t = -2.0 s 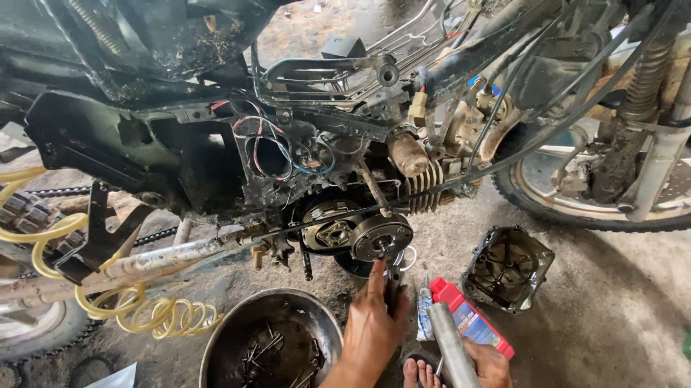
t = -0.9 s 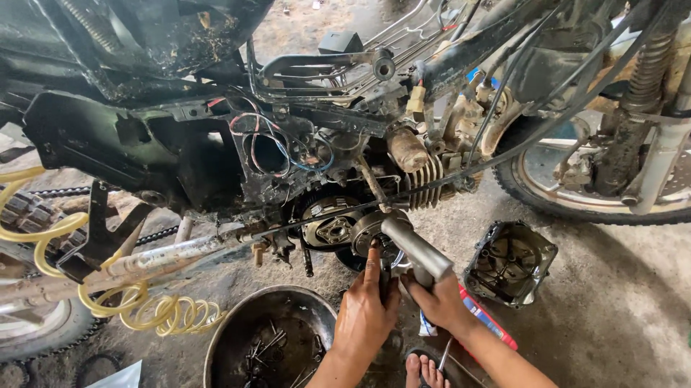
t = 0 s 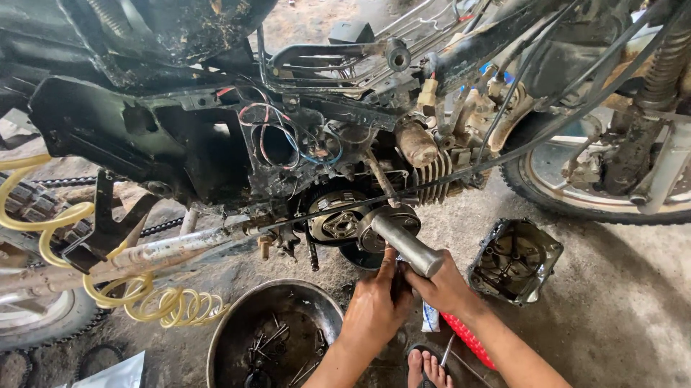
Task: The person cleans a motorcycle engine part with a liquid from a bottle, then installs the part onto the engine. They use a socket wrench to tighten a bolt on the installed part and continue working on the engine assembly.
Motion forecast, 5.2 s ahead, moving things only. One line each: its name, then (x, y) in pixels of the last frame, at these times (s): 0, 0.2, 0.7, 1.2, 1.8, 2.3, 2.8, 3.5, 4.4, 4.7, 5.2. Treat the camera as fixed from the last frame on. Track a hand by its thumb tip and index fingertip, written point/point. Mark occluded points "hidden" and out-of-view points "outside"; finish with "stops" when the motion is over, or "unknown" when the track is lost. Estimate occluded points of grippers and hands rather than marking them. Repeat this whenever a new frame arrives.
steel hammer with cylindrical head: (407, 245) (404, 243) (425, 237) (423, 247) (492, 318) (471, 333) (442, 324) (460, 345) hidden hidden hidden
tubular socket wrench: (396, 280) (392, 280) (397, 277) (401, 275) (406, 272) (407, 273) (408, 266) (369, 289) (345, 313) (347, 309) (328, 299)
dark lock washer: hidden hidden hidden hidden hidden hidden hidden hidden (364, 335) (379, 331) (406, 294)
left hand: (403, 295)/(384, 245) (405, 291)/(385, 244) (404, 296)/(380, 236) (392, 282)/(381, 232) (397, 259)/(404, 265) (400, 258)/(406, 264) (395, 245)/(398, 250) (364, 274)/(375, 285) (334, 293)/(352, 307) (340, 292)/(360, 307) (319, 285)/(336, 295)
right hand: (405, 270)/(406, 265) (405, 271)/(409, 268) (409, 265)/(409, 238) (410, 281)/(409, 273) (449, 320)/(453, 305) (441, 332)/(447, 318) (440, 334)/(437, 305) (438, 356)/(446, 343) (425, 348)/(429, 324) (385, 347)/(384, 322) (417, 303)/(417, 292)

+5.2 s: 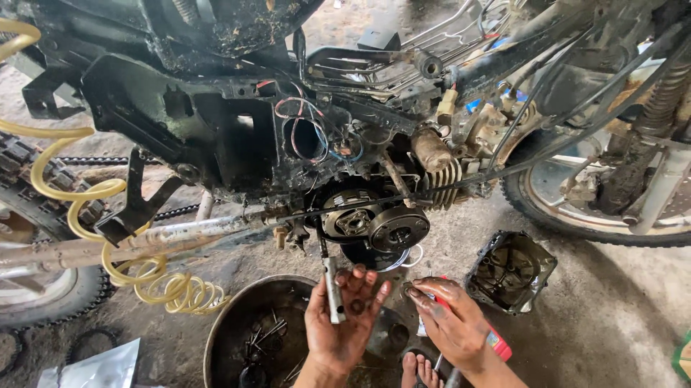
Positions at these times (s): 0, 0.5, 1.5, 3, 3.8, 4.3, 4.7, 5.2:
tubular socket wrench: (334, 290) (316, 300) (293, 317) (308, 310) (297, 303) (292, 311) (290, 313) (294, 317)
dark lock washer: (408, 290) (406, 243) (397, 233) hidden hidden hidden hidden hidden
small metal ring washer: (356, 307) (338, 316) (316, 330) (335, 320) (358, 231) hidden hidden hidden
left hand: (325, 276)/(342, 285) (305, 288)/(322, 296) (286, 302)/(300, 312) (298, 292)/(316, 300) (282, 291)/(305, 296) (277, 301)/(299, 300) (277, 302)/(298, 301) (284, 304)/(304, 305)
right hand: (419, 299)/(420, 288) (412, 255)/(415, 239) (400, 245)/(402, 231) (378, 294)/(381, 283) (363, 244)/(362, 234) (358, 238)/(355, 226) (354, 230)/(355, 225) (351, 225)/(358, 230)

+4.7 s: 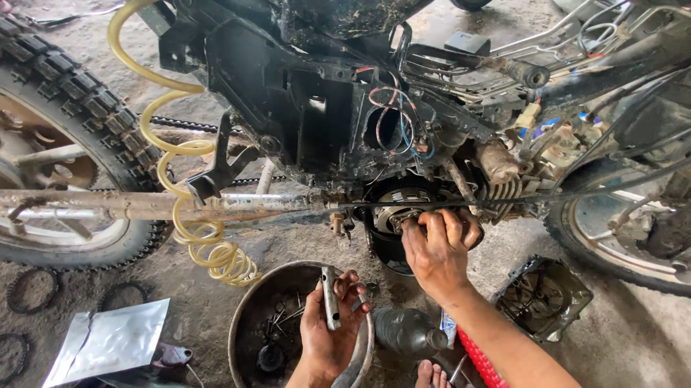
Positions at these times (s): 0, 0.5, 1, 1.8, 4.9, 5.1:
left hand: (318, 285)/(340, 287) (325, 289)/(345, 293) (323, 287)/(344, 289) (325, 292)/(344, 296) outside outside

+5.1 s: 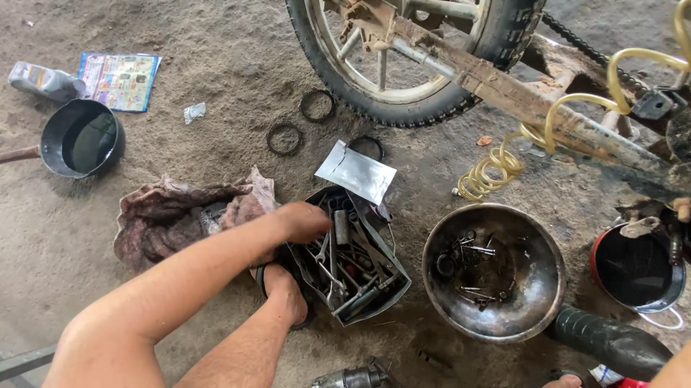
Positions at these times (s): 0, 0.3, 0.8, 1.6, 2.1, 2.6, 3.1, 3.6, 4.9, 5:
bunch of steel spanners: (333, 264) (339, 278) (334, 273) (360, 241) (360, 235) (363, 235) (363, 234) (364, 236) (360, 235) (357, 233)
short steel socket: hidden hidden hidden hidden (359, 268) hidden hidden hidden (349, 291) (349, 291)
left hand: (319, 236)/(324, 231) (314, 283)/(349, 271) (324, 267)/(336, 260) (343, 232)/(359, 220) (341, 231)/(362, 215) (341, 230)/(355, 216) (341, 226)/(361, 213) (343, 230)/(356, 217) (339, 228)/(351, 222) (338, 224)/(352, 217)
right hand: (689, 237)/outside (596, 219)/(610, 211) (402, 223)/(400, 218) (350, 291)/(334, 283) (351, 270)/(346, 269) (332, 299)/(324, 284) (330, 287)/(331, 288) (326, 287)/(329, 285) (367, 336)/(382, 323) (365, 338)/(379, 322)

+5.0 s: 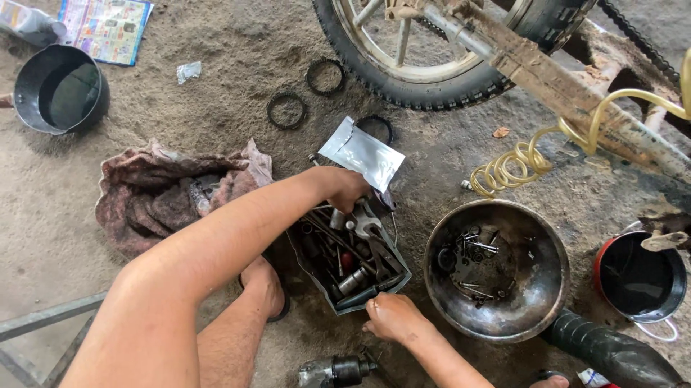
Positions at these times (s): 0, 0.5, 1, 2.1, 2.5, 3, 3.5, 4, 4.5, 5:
stained pink rag: (181, 194) (181, 194) (211, 180) (285, 182) (295, 200) (278, 167) (369, 178) stops
bunch of steel spanners: (365, 220) (364, 243) (362, 224) stops
left hand: (345, 209)/(360, 202) (344, 228)/(352, 218) (262, 193)/(268, 165) (297, 187)/(296, 176) (279, 222)/(294, 206) (270, 196)/(270, 173) (408, 229)/(402, 221) (485, 202)/(485, 222) (454, 204)/(448, 216) (463, 221)/(469, 217)
right hand: (366, 329)/(380, 314) (393, 284)/(409, 272) (385, 230)/(392, 202) (283, 229)/(287, 207) (296, 232)/(295, 248) (450, 224)/(447, 216) (479, 250)/(486, 248) (508, 226)/(514, 216) (456, 257)/(470, 242) (479, 275)/(477, 279)

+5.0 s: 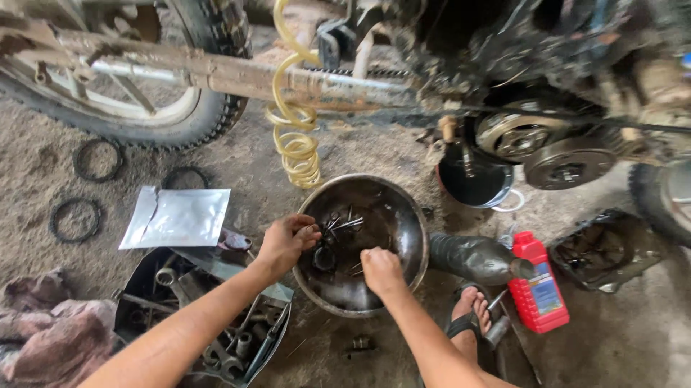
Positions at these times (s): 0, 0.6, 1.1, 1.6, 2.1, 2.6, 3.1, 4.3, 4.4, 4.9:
small engine bolt: (320, 231) (410, 219) hidden hidden hidden hidden hidden hidden hidden hidden
left hand: (309, 232)/(315, 223) (413, 214)/(415, 213) (453, 179)/(455, 177) (461, 163)/(463, 165) (484, 156)/(488, 160) (482, 155)/(487, 153) (469, 153)/(468, 158) (463, 159)/(464, 158) (465, 164)/(462, 158) (461, 165)/(459, 158)
right hand: (369, 257)/(372, 261) (359, 292)/(356, 289) (541, 288)/(531, 278) (531, 243)/(522, 237) (530, 237)/(522, 230) (533, 241)/(523, 234) (530, 245)/(520, 236) (517, 236)/(511, 230) stops

